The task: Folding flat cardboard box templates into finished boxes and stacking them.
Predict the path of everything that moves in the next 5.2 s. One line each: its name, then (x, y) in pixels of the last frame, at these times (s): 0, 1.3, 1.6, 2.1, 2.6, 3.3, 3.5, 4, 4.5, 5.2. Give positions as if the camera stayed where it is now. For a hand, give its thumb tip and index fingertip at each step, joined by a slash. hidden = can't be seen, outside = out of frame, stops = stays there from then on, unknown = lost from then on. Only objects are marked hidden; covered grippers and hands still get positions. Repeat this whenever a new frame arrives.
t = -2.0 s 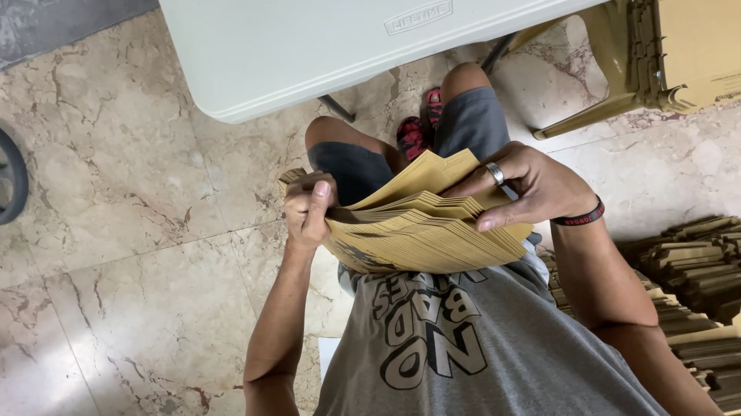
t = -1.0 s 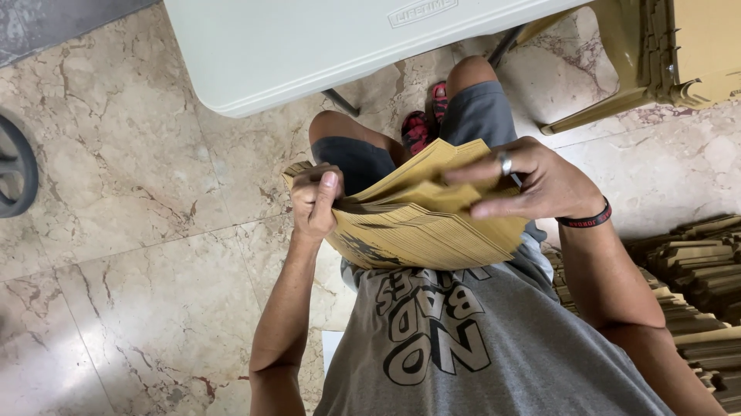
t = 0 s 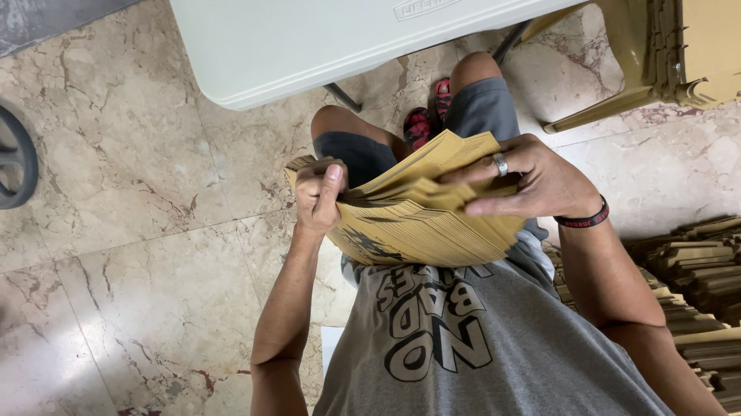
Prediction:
thick stack of flat cardboard box templates: (408, 213) (400, 208) (401, 208) (396, 206) (393, 206) stops
right hand: (466, 210)/(445, 176) (459, 195)/(427, 169) (447, 227)/(429, 168) (446, 190)/(415, 176) (439, 223)/(422, 175) (431, 235)/(412, 180) (431, 222)/(414, 179) (427, 195)/(398, 178) (419, 229)/(404, 185) (423, 204)/(401, 187)

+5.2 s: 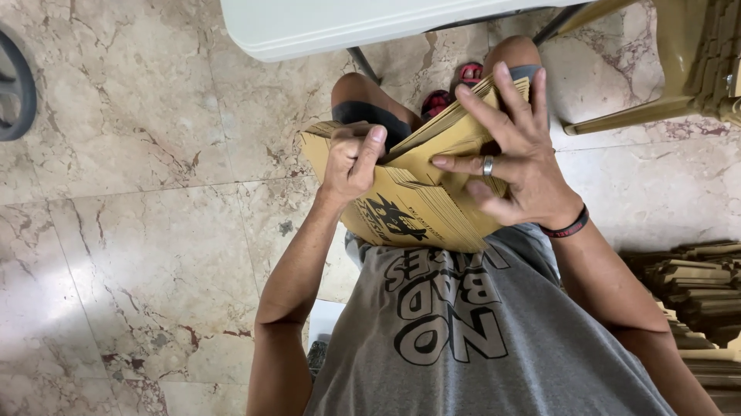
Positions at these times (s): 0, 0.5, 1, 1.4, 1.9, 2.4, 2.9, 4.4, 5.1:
thick stack of flat cardboard box templates: (417, 183) (418, 182) (418, 182) (419, 180) (415, 181) (418, 179) (433, 177) (459, 165) (467, 172)
thin bunch of flat cardboard box templates: hidden hidden hidden hidden hidden hidden outside outside (476, 165)
left hand: (381, 134)/(368, 173) (380, 137)/(369, 173) (382, 135)/(364, 171) (383, 132)/(366, 169) (384, 141)/(367, 175) (390, 132)/(372, 168) (516, 86)/(487, 118) (538, 82)/(527, 74) (456, 145)/(437, 136)
right hand: (453, 186)/(433, 164) (442, 209)/(435, 162) (446, 189)/(439, 149) (435, 219)/(423, 165) (440, 209)/(427, 167) (444, 181)/(438, 167) (536, 136)/(546, 113) outside (535, 53)/(513, 75)

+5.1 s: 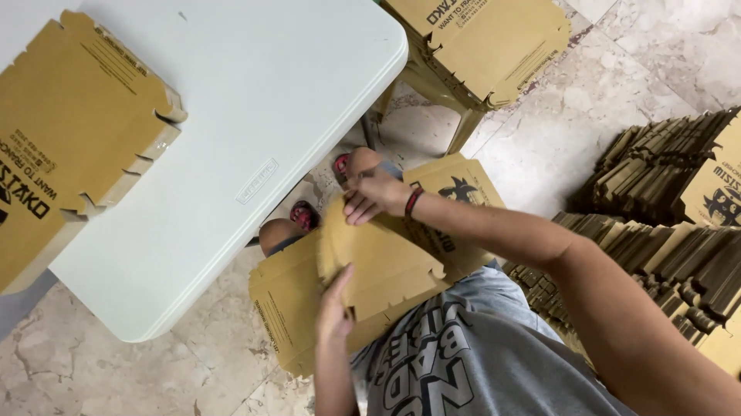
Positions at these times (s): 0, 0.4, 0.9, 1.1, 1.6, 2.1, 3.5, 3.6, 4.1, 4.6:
thick stack of flat cardboard box templates: (376, 275) (362, 272) (362, 272) (362, 272) (366, 271) (365, 281) (187, 234) (114, 203) (59, 197) (84, 177)
thin bunch of flat cardboard box templates: (480, 35) (475, 32) (483, 38) (488, 23) (481, 177) (356, 301) hidden hidden hidden hidden
left hand: (347, 270)/(338, 266) (277, 333)/(273, 325) (277, 334)/(273, 323) (275, 331)/(271, 322) (288, 329)/(261, 316) (255, 324)/(264, 311) (84, 408)/(41, 397) (21, 375)/outside outside outside
right hand: (343, 181)/(347, 198) (452, 92)/(469, 73) (482, 74)/(496, 80) (503, 35)/(511, 46) (503, 96)/(492, 108) (290, 282)/(308, 274) (309, 139)/(305, 111) (252, 105)/(241, 61) (211, 72)/outside (239, 38)/outside

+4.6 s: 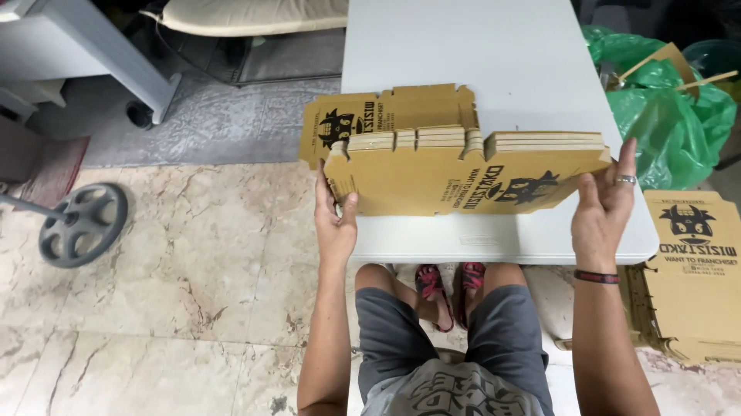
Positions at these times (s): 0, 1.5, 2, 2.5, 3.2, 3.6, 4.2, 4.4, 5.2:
thick stack of flat cardboard box templates: (463, 173) (451, 177) (452, 175) (462, 173) (460, 168) (450, 175) (445, 177) (453, 179) (463, 172)
left hand: (354, 193)/(323, 163) (353, 206)/(321, 182) (356, 200)/(327, 183) (357, 198)/(327, 178) (348, 202)/(331, 184) (352, 204)/(333, 182) (352, 206)/(330, 184) (352, 204)/(336, 187) (352, 203)/(326, 179)
right hand: (587, 178)/(626, 143) (589, 183)/(605, 136) (594, 182)/(607, 153) (575, 183)/(572, 175) (578, 179)/(585, 161) (578, 184)/(585, 158) (576, 193)/(574, 177) (581, 189)/(583, 170) (577, 185)/(628, 144)

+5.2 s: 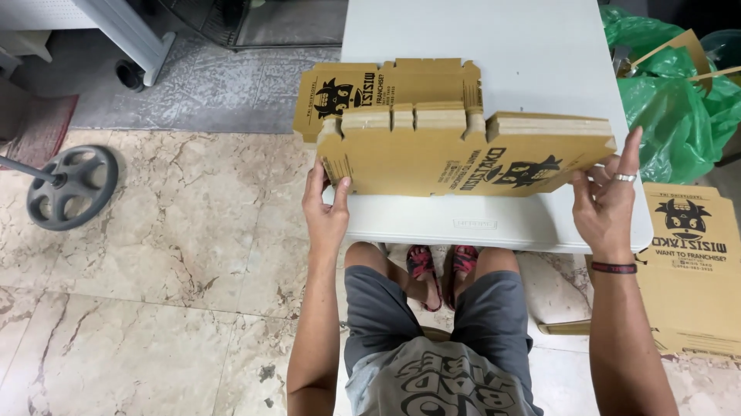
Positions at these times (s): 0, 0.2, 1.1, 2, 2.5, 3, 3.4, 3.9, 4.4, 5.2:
thick stack of flat cardboard box templates: (463, 153) (460, 142) (459, 142) (397, 71) (390, 100) (392, 101) (396, 105) (395, 98) stops
left hand: (346, 180)/(320, 152) (346, 175)/(323, 148) (342, 176)/(319, 149) (302, 64)/(294, 44) (310, 97)/(299, 85) (306, 95)/(299, 95) (316, 91)/(298, 86) (367, 60)/(333, 33) (470, 37)/(439, 54) (464, 36)/(436, 51)
right hand: (578, 173)/(636, 133) (582, 160)/(609, 116) (586, 153)/(611, 118) (510, 43)/(523, 38) (479, 82)/(487, 80) (472, 76)/(486, 93) (463, 86)/(483, 100) (505, 86)/(512, 102) (459, 154)/(453, 147) (454, 153)/(451, 144)

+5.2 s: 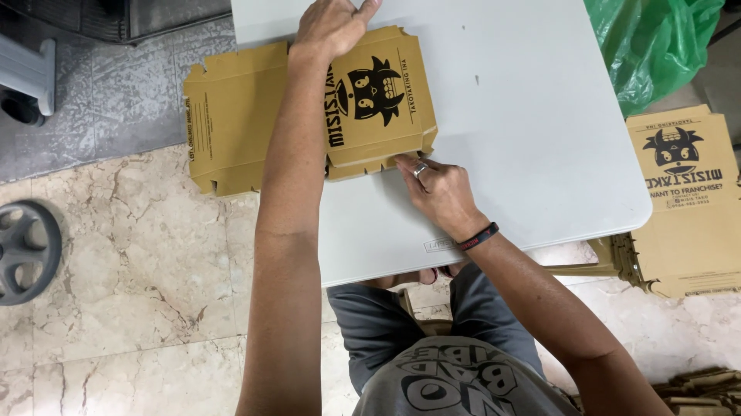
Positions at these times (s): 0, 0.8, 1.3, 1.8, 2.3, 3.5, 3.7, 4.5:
bunch of flat printed cardboard box templates: (689, 199) (689, 199) (689, 199) (689, 199) (689, 199) (703, 216) (729, 224) outside
left hand: (379, 2)/(348, 34) (186, 139)/(192, 163) (195, 149)/(188, 180) (172, 176)/(186, 174) unknown
right hand: (404, 167)/(397, 157) (434, 132)/(428, 110) (436, 130)/(424, 119) (455, 154)/(444, 131) (720, 280)/(736, 276) (731, 247)/outside outside outside

